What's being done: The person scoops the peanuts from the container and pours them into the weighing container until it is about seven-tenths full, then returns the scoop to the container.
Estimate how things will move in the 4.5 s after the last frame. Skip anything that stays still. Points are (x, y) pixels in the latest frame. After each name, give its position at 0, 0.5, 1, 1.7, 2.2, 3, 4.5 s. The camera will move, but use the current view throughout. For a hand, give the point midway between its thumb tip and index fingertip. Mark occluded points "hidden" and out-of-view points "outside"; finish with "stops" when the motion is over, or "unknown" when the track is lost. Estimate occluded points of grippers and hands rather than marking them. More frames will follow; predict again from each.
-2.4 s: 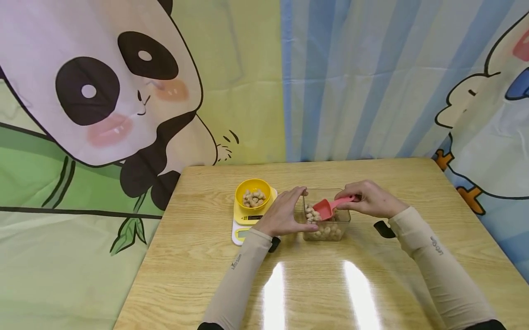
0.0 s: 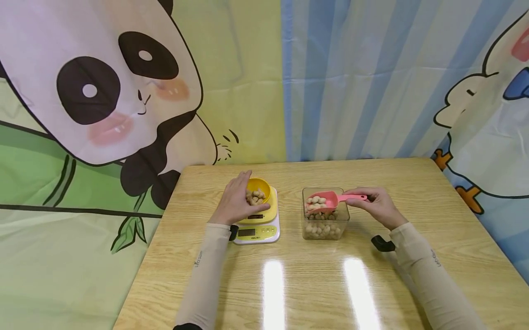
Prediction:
pink plastic scoop: (332, 200) (334, 191) (321, 176) (291, 163) (279, 174) (276, 183) (330, 188)
scoopful of peanuts: (316, 203) (318, 192) (305, 178) (276, 167) (268, 178) (255, 196) hidden
right hand: (347, 198) (350, 189) (336, 174) (304, 160) (289, 170) (283, 180) (345, 186)

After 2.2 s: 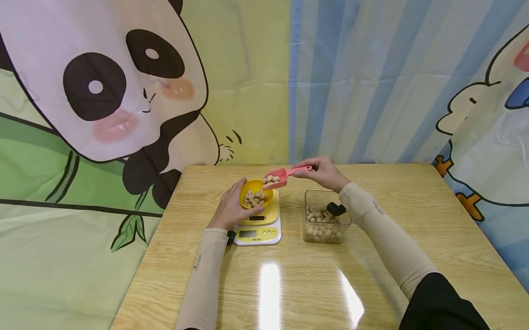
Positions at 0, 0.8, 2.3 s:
pink plastic scoop: (283, 176) (280, 184) (334, 191)
scoopful of peanuts: (271, 180) (258, 197) hidden
right hand: (292, 172) (286, 182) (349, 189)

